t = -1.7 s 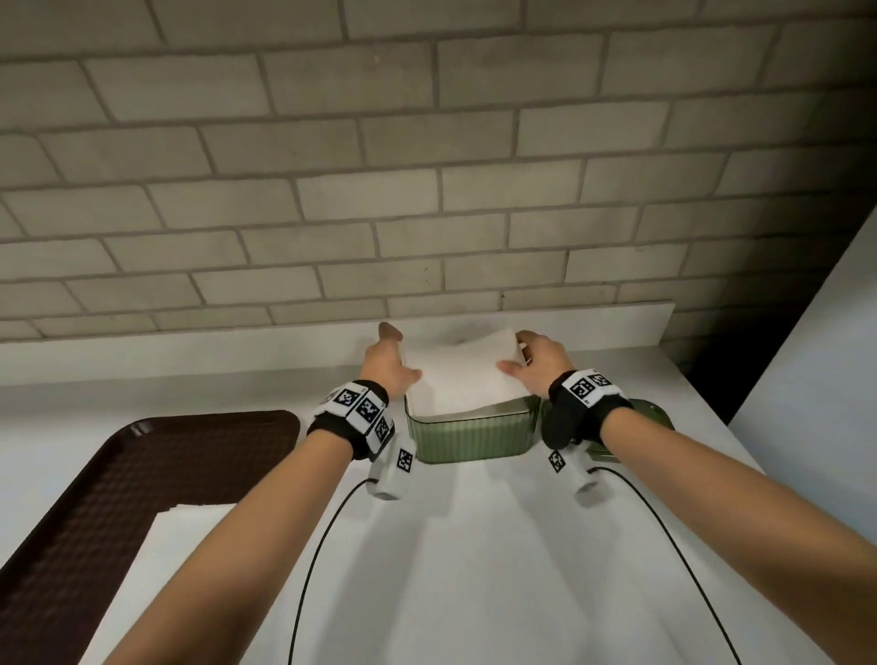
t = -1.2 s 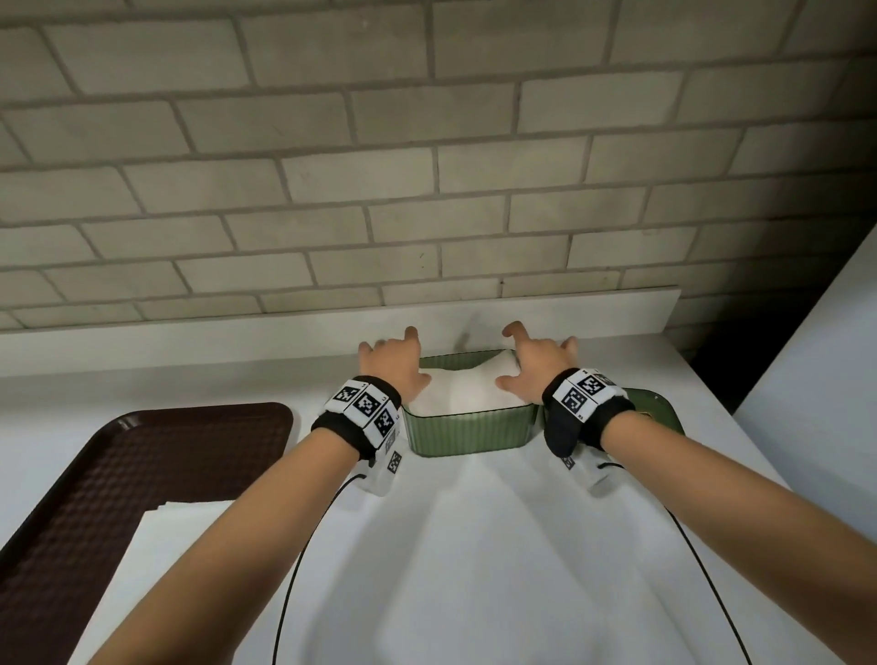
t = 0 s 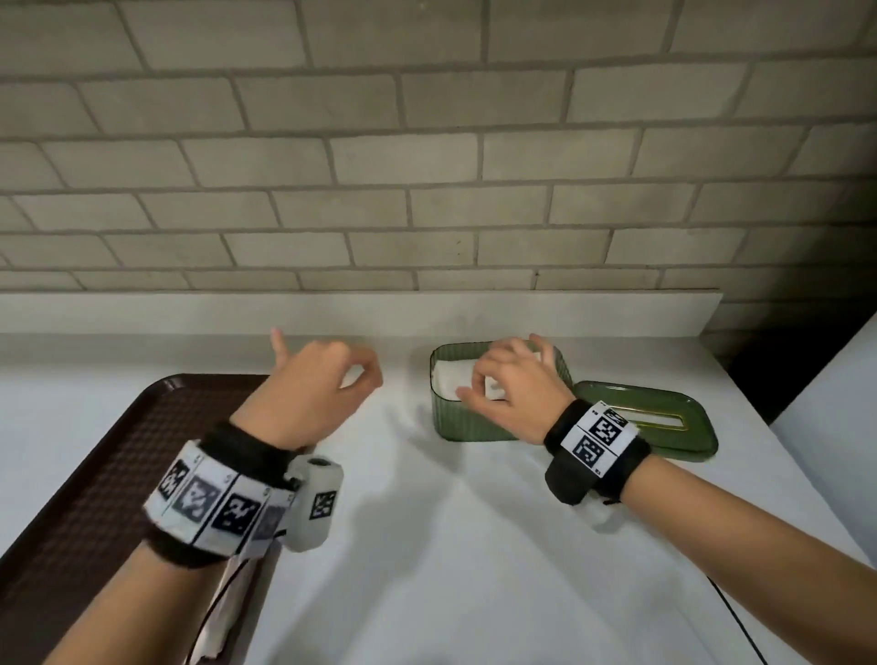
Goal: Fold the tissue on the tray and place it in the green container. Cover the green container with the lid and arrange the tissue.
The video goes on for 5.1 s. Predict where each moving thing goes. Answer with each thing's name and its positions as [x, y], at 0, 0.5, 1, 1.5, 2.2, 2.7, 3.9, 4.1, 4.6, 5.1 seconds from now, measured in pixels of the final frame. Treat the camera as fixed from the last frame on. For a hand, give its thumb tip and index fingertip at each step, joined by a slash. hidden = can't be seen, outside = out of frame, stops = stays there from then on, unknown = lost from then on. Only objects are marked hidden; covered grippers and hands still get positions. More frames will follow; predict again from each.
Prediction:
white folded tissue: hidden [209, 540] [200, 547] [300, 464] [504, 497] [500, 367] [501, 374] [501, 374] [507, 374] [509, 374]
left hand: [368, 370]/[380, 384] outside/[169, 596] [179, 641]/[164, 583] [227, 470]/[231, 464] [451, 484]/[457, 470] [464, 357]/[460, 355] [457, 361]/[452, 369] [438, 374]/[441, 372] [469, 399]/[451, 365] [456, 389]/[458, 385]
right hand: [460, 389]/[486, 401] [203, 652]/[185, 583] [163, 597]/[166, 583] [319, 498]/[337, 468] [531, 511]/[536, 481] [533, 360]/[541, 341] [601, 399]/[614, 351] [660, 472]/[650, 390] stops

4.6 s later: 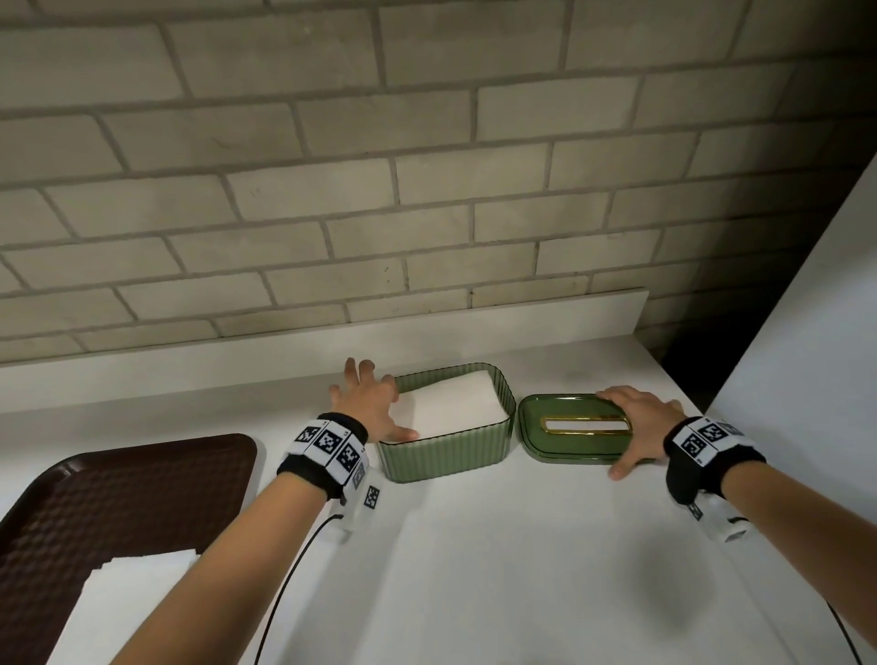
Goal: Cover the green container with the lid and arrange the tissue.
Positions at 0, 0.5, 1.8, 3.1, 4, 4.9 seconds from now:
white folded tissue: [449, 404] [452, 405] [430, 398] [445, 403] [426, 419] [425, 401]
green lid with gold slot: [582, 428] [582, 428] hidden [540, 344] [431, 395] [438, 404]
left hand: [415, 436]/[393, 400] [401, 426]/[402, 421] [430, 404]/[414, 365] [413, 400]/[408, 397] [404, 416]/[399, 395] [359, 405]/[354, 398]
right hand: [608, 480]/[596, 395] [607, 478]/[590, 394] [431, 394]/[419, 365] [552, 403]/[556, 321] [411, 395]/[401, 386] [435, 386]/[439, 388]

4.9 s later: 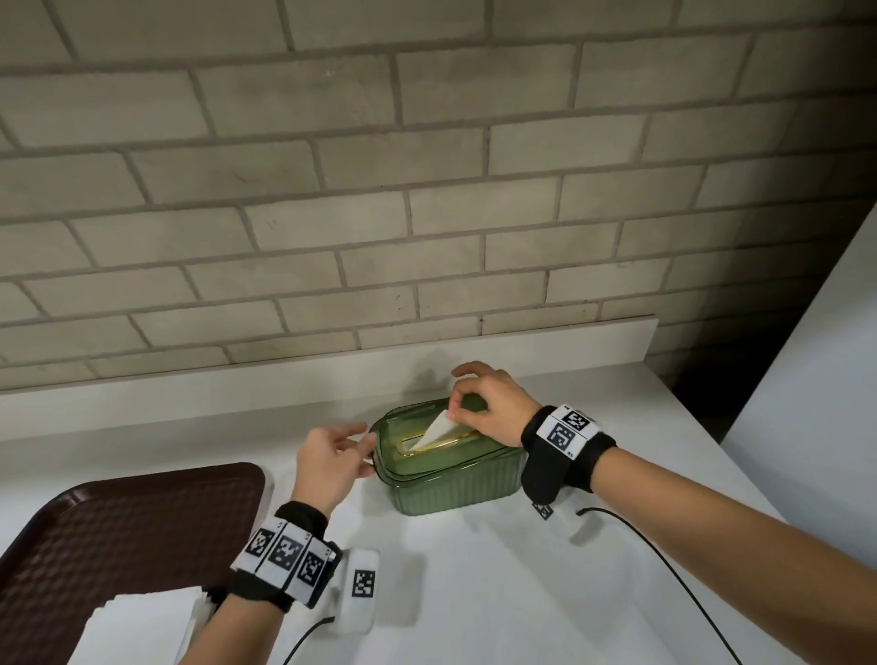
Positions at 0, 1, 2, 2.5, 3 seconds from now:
white folded tissue: [437, 431] [441, 422] [453, 414] stops
left hand: [370, 435]/[365, 428] [444, 434]/[428, 411] [444, 429]/[432, 413] [430, 488]/[407, 417] [423, 495]/[387, 417]
right hand: [448, 416]/[452, 418] [454, 410]/[460, 413] [482, 420]/[488, 415] [473, 468]/[498, 392] [478, 482]/[505, 401]

